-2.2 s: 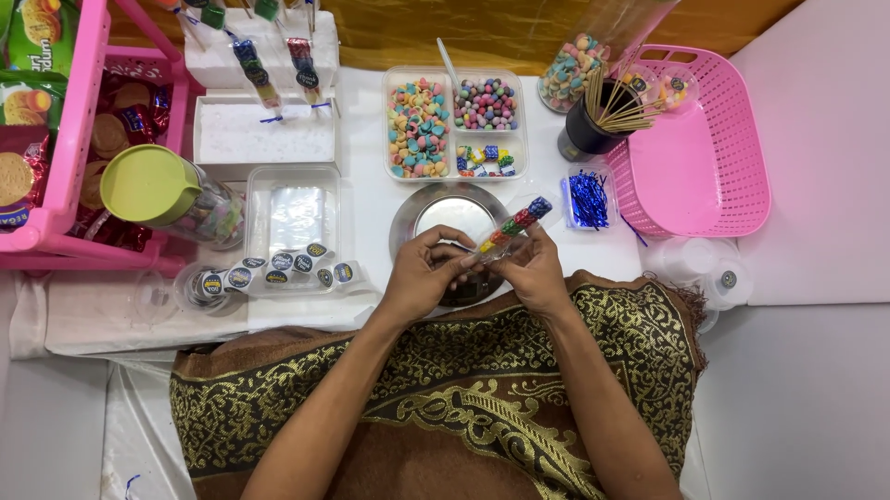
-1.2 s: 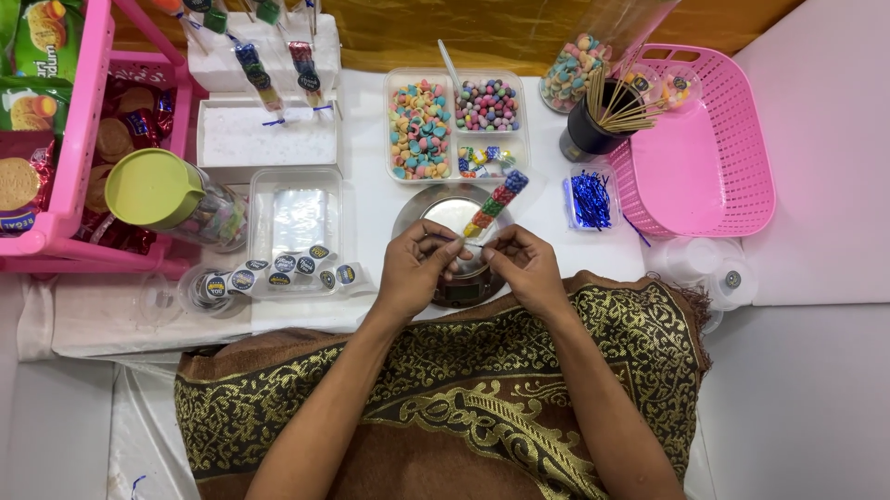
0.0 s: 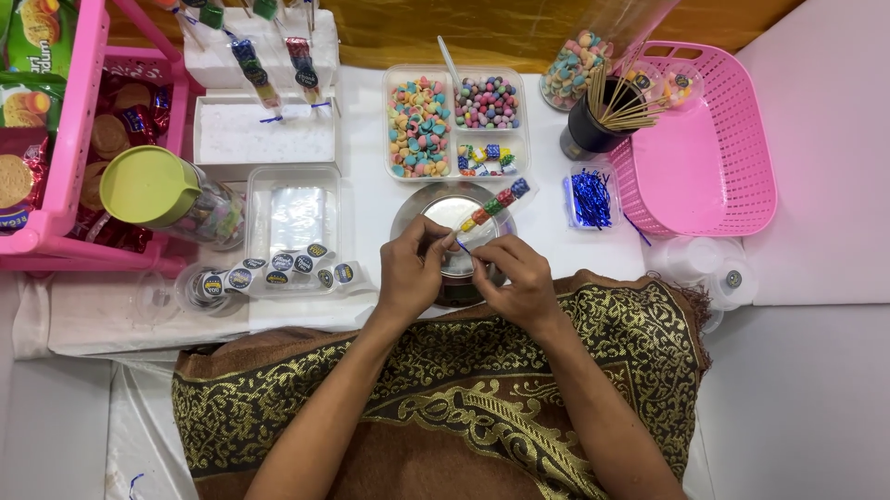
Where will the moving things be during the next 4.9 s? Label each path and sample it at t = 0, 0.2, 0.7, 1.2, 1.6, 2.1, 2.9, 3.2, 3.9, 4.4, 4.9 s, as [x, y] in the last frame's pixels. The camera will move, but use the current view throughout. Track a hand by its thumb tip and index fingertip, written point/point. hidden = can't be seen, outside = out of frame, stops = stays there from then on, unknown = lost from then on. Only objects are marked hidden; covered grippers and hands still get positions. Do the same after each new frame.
wrapped colorful candy skewer: [491, 208] [501, 231] [524, 323] [543, 297] [517, 225] [508, 208] [528, 366] [532, 304] [513, 222] [520, 220] [517, 209]
left hand: [450, 237]/[451, 238] [451, 246]/[460, 248] [474, 296]/[487, 295] [483, 294]/[494, 292] [465, 248]/[470, 240] [460, 240]/[467, 233] [478, 322]/[483, 325] [474, 291]/[483, 291] [463, 252]/[464, 246] [474, 257]/[475, 254] [470, 259]/[483, 255]
right hand: [475, 257]/[474, 257] [475, 258]/[475, 260] [503, 290]/[496, 288] [507, 279]/[499, 276] [485, 262]/[489, 252] [474, 252]/[472, 250] [501, 326]/[490, 330] [501, 305]/[485, 288] [481, 255]/[483, 241] [484, 251]/[486, 247] [490, 260]/[486, 244]

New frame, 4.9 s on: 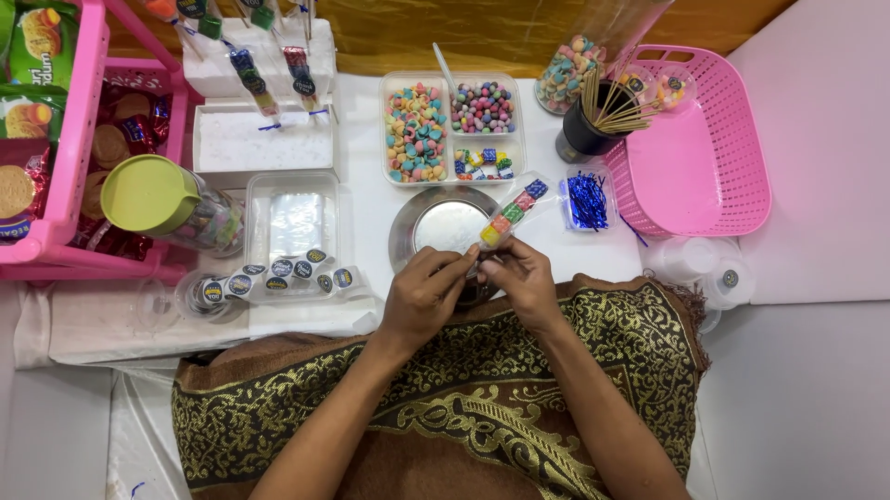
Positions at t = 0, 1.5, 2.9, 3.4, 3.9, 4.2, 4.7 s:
wrapped colorful candy skewer: [510, 214] [466, 249] [476, 251] [475, 258] [469, 265] [485, 253] [475, 244]
left hand: [465, 264]/[477, 260] [475, 278]/[459, 259] [472, 275]/[462, 261] [467, 264]/[464, 260] [467, 265]/[462, 260] [481, 283]/[474, 263] [475, 277]/[467, 250]
right hand: [485, 265]/[481, 249] [483, 267]/[473, 247] [492, 254]/[487, 231] [490, 256]/[487, 241] [478, 262]/[475, 244] [499, 242]/[501, 222] [496, 244]/[503, 222]

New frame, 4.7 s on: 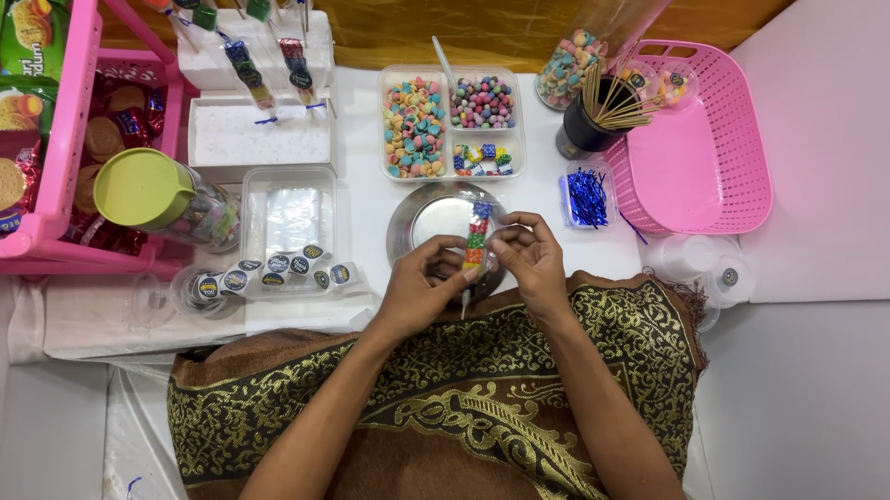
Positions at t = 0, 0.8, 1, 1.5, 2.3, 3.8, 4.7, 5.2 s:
wrapped colorful candy skewer: [476, 240] [469, 232] [470, 231] [464, 228] [442, 216] [448, 232] stops
round black sticker: [339, 272] [339, 272] [339, 272] [339, 272] [339, 272] [339, 272] [337, 279] [339, 243]
left hand: [475, 274]/[467, 246] [471, 271]/[460, 233] [469, 271]/[460, 232] [466, 271]/[458, 236] [452, 254]/[438, 224] [337, 295]/[334, 264] [347, 294]/[325, 278] [353, 252]/[331, 246]
right hand: [496, 240]/[503, 217] [480, 255]/[487, 227] [477, 257]/[478, 240] [475, 257]/[476, 244] [493, 243]/[489, 236] [491, 240]/[485, 234] [491, 238]/[485, 233] [485, 245]/[476, 235]

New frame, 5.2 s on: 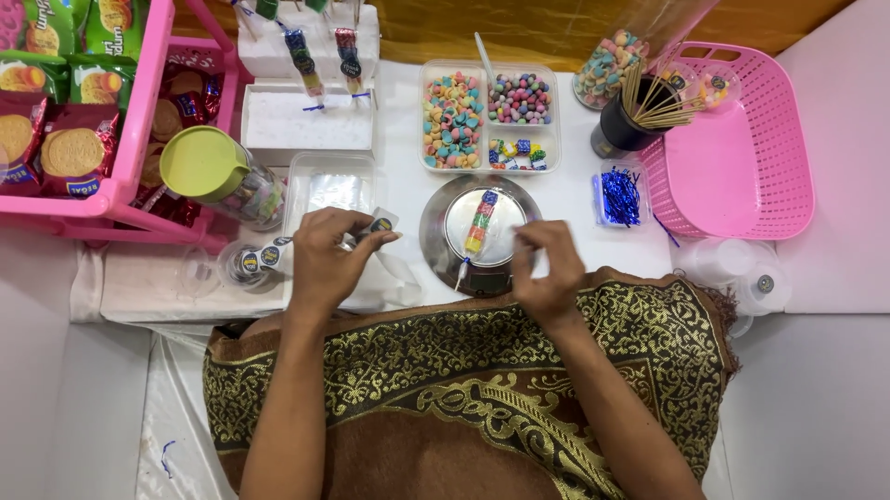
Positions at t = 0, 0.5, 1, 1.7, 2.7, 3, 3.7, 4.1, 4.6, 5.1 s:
round black sticker: [381, 225] [399, 225] [402, 236] [436, 233] [560, 225] [516, 240] [505, 243] [512, 230] stops
left hand: [393, 234]/[374, 227] [395, 237]/[404, 227] [393, 247]/[404, 240] [391, 246]/[403, 234] [491, 229]/[497, 238] [513, 240]/[512, 244] [487, 251]/[494, 245] [482, 230]/[457, 213] [490, 244]/[473, 206] [481, 236]/[459, 182]
right hand: [521, 236]/[513, 225] [413, 244]/[403, 219] [410, 244]/[406, 228] [435, 234]/[433, 231] [558, 215]/[561, 215] [532, 239]/[527, 243] [516, 246]/[516, 238] [524, 237]/[526, 234] stops

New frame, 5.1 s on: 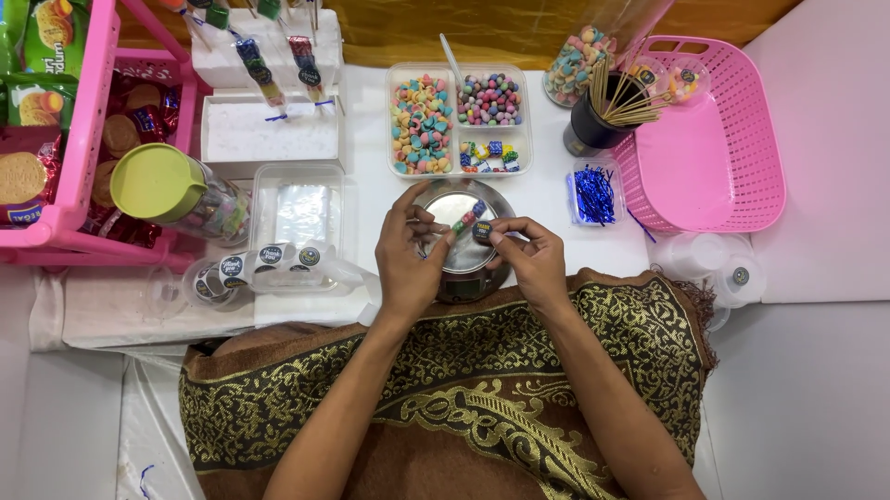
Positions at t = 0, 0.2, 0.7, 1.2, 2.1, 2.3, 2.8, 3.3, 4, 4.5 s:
wrapped colorful candy skewer: [460, 226] [463, 225] [471, 251] [462, 248] [467, 249] [468, 250] [464, 249] [464, 253] [467, 254] [467, 259]
round black sticker: [483, 232] [489, 230] [484, 232] [468, 243] [469, 246] [468, 247] [466, 247] [465, 250] [467, 251] [469, 257]
left hand: [451, 236]/[424, 182] [458, 235]/[427, 186] [472, 248]/[463, 224] [457, 235]/[450, 224] [469, 245]/[459, 226] [471, 247]/[458, 224] [469, 244]/[457, 224] [472, 245]/[459, 227] [459, 236]/[462, 232] [478, 263]/[465, 231]
right hand: [493, 235]/[494, 232] [497, 232]/[498, 230] [492, 239]/[494, 235] [479, 248]/[481, 245] [479, 245]/[480, 242] [478, 247]/[481, 244] [477, 249]/[491, 218] [474, 253]/[501, 206] [478, 249]/[491, 209] [485, 247]/[481, 232]

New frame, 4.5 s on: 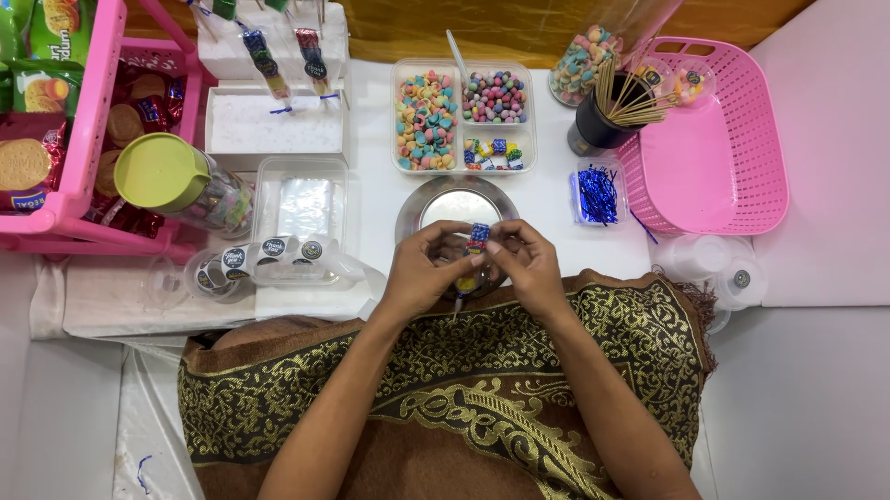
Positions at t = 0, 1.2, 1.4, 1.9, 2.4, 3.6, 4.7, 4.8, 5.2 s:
wrapped colorful candy skewer: [473, 258] [499, 246] [497, 248] [464, 222] [260, 86] [261, 80] [266, 80] [265, 81] [265, 89]
round black sticker: [474, 256] [500, 243] [499, 245] [466, 219] [260, 92] [260, 84] [268, 85] [267, 86] [263, 92]
left hand: [484, 262]/[471, 230] [487, 293]/[481, 280] [481, 296]/[475, 281] [450, 262]/[446, 249] [294, 111]/[286, 106] [289, 114]/[274, 107] [292, 118]/[280, 110] stops
right hand: [490, 246]/[487, 231] [496, 239]/[522, 208] [498, 239]/[526, 205] [531, 238]/[543, 192] [508, 243]/[495, 225] [482, 261]/[473, 248] stops

